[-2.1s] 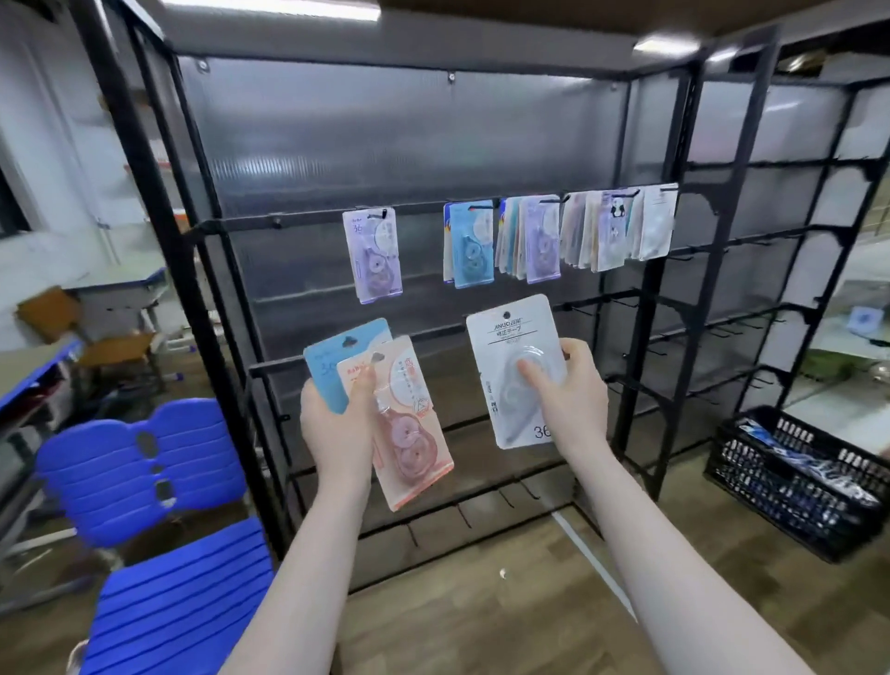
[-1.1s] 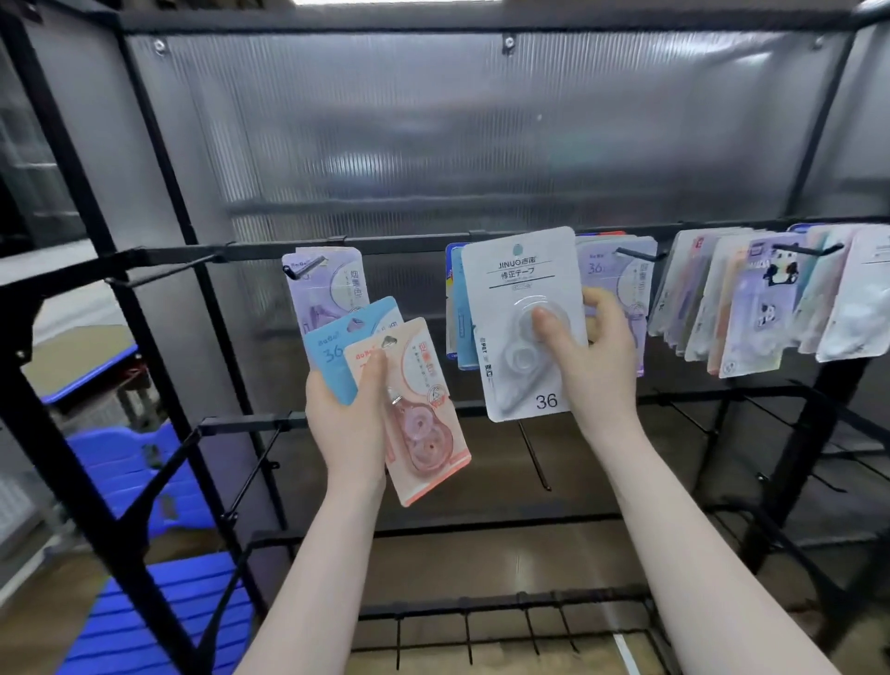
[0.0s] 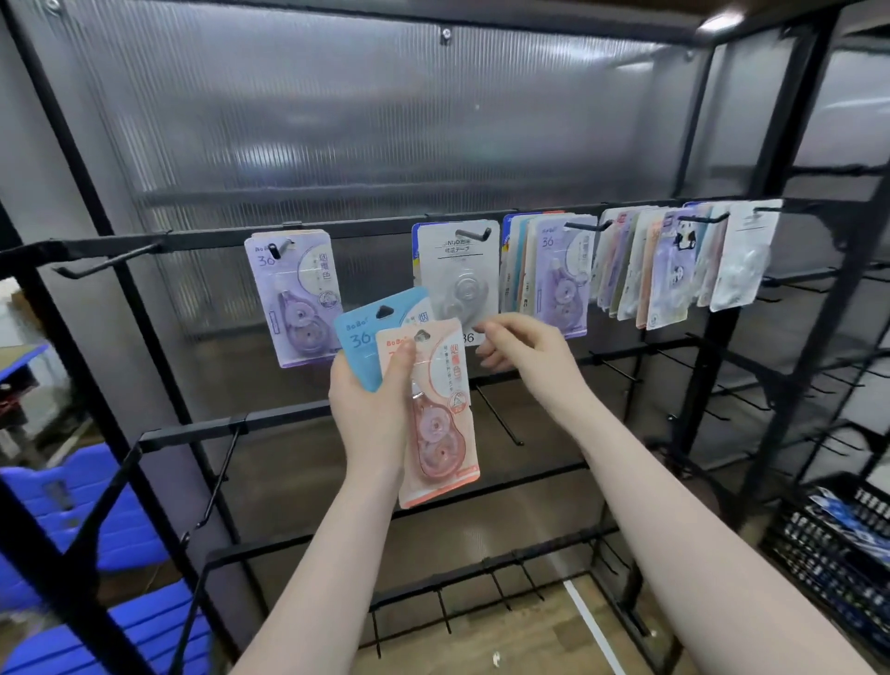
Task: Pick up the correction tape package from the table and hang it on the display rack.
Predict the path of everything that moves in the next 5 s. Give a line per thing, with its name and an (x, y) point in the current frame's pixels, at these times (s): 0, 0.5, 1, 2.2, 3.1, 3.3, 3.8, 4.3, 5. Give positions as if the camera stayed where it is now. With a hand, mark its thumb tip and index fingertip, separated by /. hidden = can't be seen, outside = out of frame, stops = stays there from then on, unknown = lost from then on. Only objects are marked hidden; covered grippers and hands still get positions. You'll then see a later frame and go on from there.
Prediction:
peach correction tape package: (434, 413) (592, 377) (620, 284) (568, 278) (568, 278) hidden hidden hidden hidden
light blue correction tape package: (375, 334) (495, 336) (493, 341) (466, 315) (445, 286) (445, 286) hidden hidden hidden
left hand: (404, 338)/(385, 337) (538, 315)/(526, 321) (522, 297)/(525, 290) (472, 256)/(473, 258) (369, 506)/(304, 478) outside unknown
right hand: (488, 327)/(476, 333) (600, 311)/(614, 313) (632, 215)/(650, 222) (603, 275)/(607, 265) (457, 465)/(456, 426) (216, 665)/(234, 583) unknown

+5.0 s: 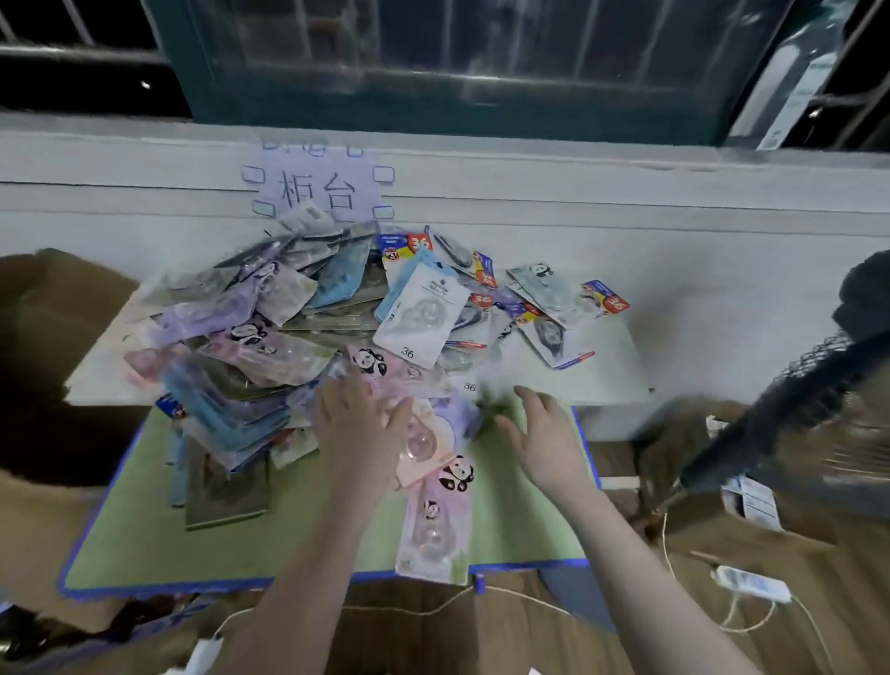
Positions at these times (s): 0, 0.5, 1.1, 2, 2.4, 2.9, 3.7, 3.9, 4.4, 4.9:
light blue correction tape package: (342, 271) (342, 271) (358, 263) (365, 282) (367, 283) (366, 272) (507, 406) outside hidden hidden
white correction tape package: (421, 316) (418, 315) (419, 322) (435, 290) (423, 304) (430, 302) (674, 578) outside hidden hidden
light blue correction tape package: (402, 283) (402, 283) (428, 268) (432, 252) (435, 245) (431, 240) (800, 485) hidden hidden hidden
blue, red and yellow correction tape package: (405, 253) (405, 253) (405, 253) (400, 243) (405, 241) (417, 237) (788, 441) hidden hidden hidden
left hand: (403, 395)/(346, 365) (352, 306)/(310, 279) (350, 257)/(346, 275) (370, 275)/(341, 261) (370, 274)/(358, 270) (365, 269)/(354, 264) (523, 371)/(516, 354) (876, 629)/(884, 614) unknown
right hand: (500, 419)/(518, 393) (423, 311)/(453, 322) (423, 294)/(465, 290) (444, 249)/(462, 238) (427, 265)/(433, 259) (430, 262)/(434, 253) (780, 496)/(791, 500) outside unknown

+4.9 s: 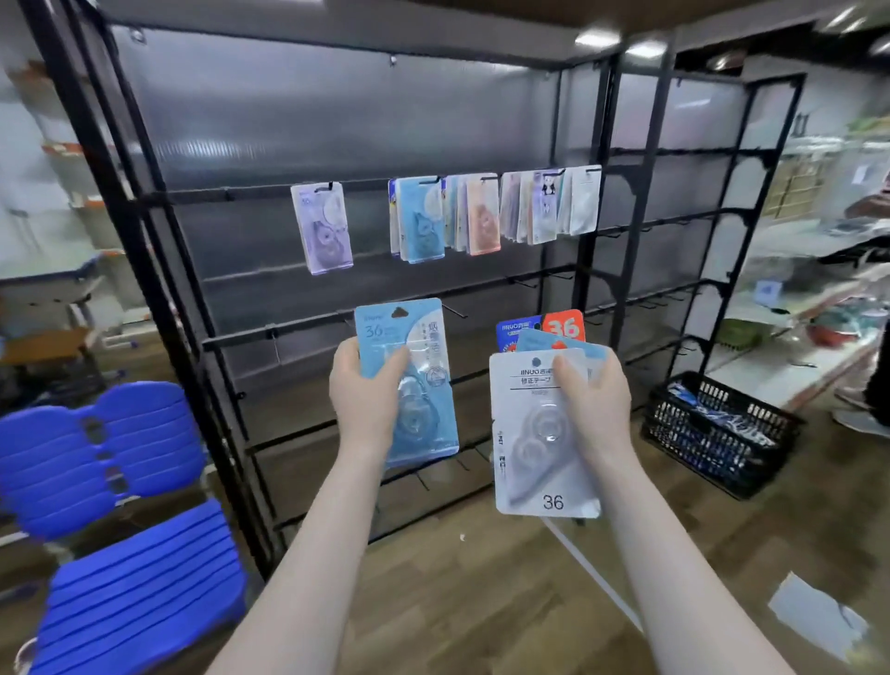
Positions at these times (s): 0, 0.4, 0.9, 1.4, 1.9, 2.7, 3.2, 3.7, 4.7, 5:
light blue correction tape package: (410, 383) (449, 241) (467, 204) (444, 208) (437, 176) (437, 176) (437, 176) hidden hidden hidden
white correction tape package: (544, 434) (526, 298) (521, 265) (518, 267) (511, 279) (494, 275) (512, 274) (529, 269) (466, 303) (449, 289)
light blue correction tape package: (556, 344) (530, 234) (532, 200) (528, 205) (512, 215) (498, 215) (512, 215) (521, 213) (488, 228) (465, 204)
blue, red and yellow correction tape package: (541, 328) (520, 233) (506, 210) (504, 215) (485, 230) (446, 224) (441, 219) (428, 216) stops
left hand: (399, 349)/(388, 344) (429, 220)/(428, 224) (436, 189)/(437, 192) (417, 195)/(412, 203) (428, 228)/(428, 233) (435, 194)/(434, 192) (426, 177)/(428, 178) (413, 198)/(396, 194) (430, 265)/(434, 269) (369, 224)/(377, 226)
right hand: (563, 356)/(571, 351) (535, 251)/(541, 246) (518, 224)/(523, 219) (516, 229)/(520, 223) (503, 242)/(504, 231) (489, 245)/(486, 239) (505, 243)/(502, 237) (521, 237)/(520, 224) (457, 272)/(449, 268) (444, 257)/(444, 261)

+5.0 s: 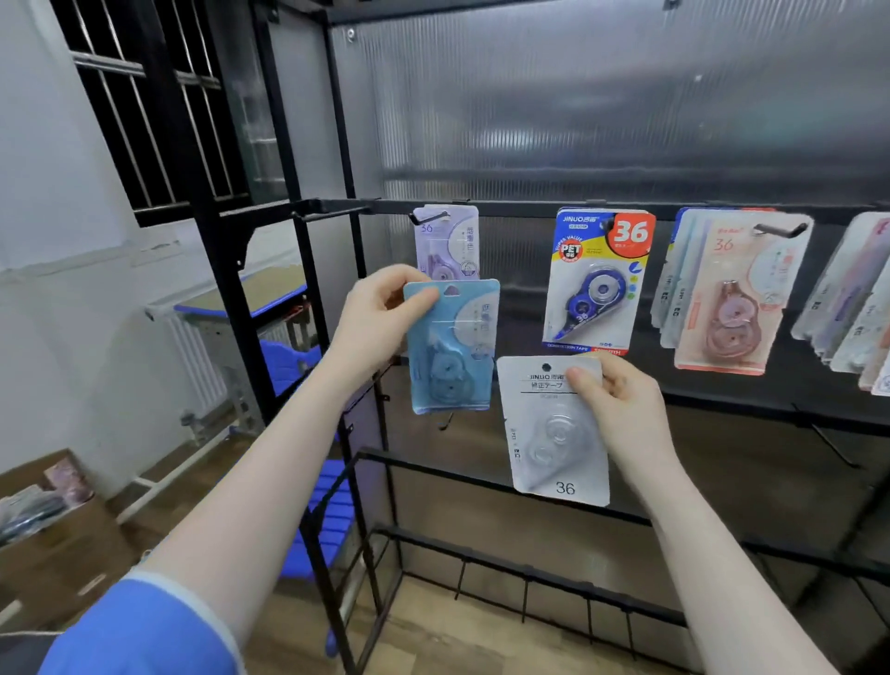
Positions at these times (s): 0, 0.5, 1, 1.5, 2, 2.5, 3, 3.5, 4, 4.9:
white correction tape package: (555, 430) (507, 391) (511, 374) (436, 281) (439, 285) (461, 278) (445, 283) (448, 267) (448, 267) hidden
light blue correction tape package: (453, 345) (351, 260) (389, 249) (319, 262) (319, 262) (319, 262) hidden hidden hidden hidden
left hand: (436, 289)/(435, 297) (400, 211)/(398, 216) (414, 234)/(407, 233) (360, 335)/(347, 311) (359, 382)/(352, 357) (369, 428)/(374, 403) (375, 422)/(375, 397) (367, 407)/(355, 384) (245, 551)/(205, 506) unknown
right hand: (572, 370)/(565, 378) (514, 332)/(503, 331) (515, 305)/(506, 305) (426, 200)/(423, 199) (428, 207)/(421, 204) (448, 203)/(447, 201) (447, 216)/(438, 204) (454, 274)/(481, 224) (313, 501)/(333, 445) outside

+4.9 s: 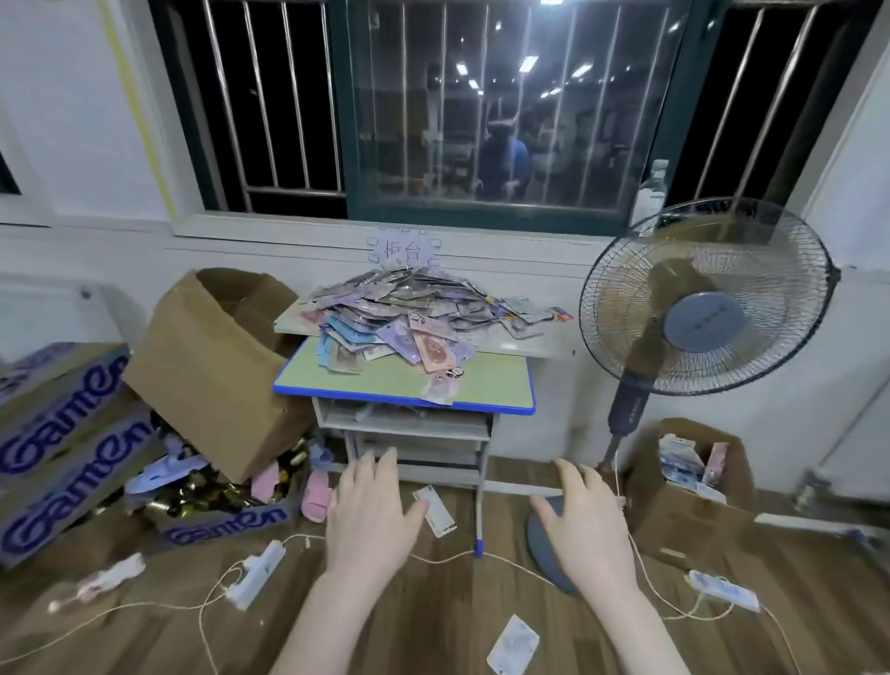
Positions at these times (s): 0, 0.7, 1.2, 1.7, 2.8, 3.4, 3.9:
purple correction tape package with pink package behind: hidden (342, 294) (342, 294) (351, 294) (364, 292) (385, 301) (383, 299)
olive green correction tape package: hidden (414, 289) (414, 289) (416, 285) (411, 299) (428, 296) (433, 291)
left hand: (427, 483)/(390, 435) (391, 321)/(372, 315) (361, 278)/(348, 277) (358, 292)/(353, 290) (367, 274)/(361, 284) (367, 290)/(363, 297) (360, 282)/(360, 290)
right hand: (535, 491)/(557, 460) (453, 315)/(464, 309) (415, 286)/(425, 283) (408, 284)/(420, 287) (409, 298)/(411, 290) (424, 295)/(433, 291) (428, 289)/(438, 285)

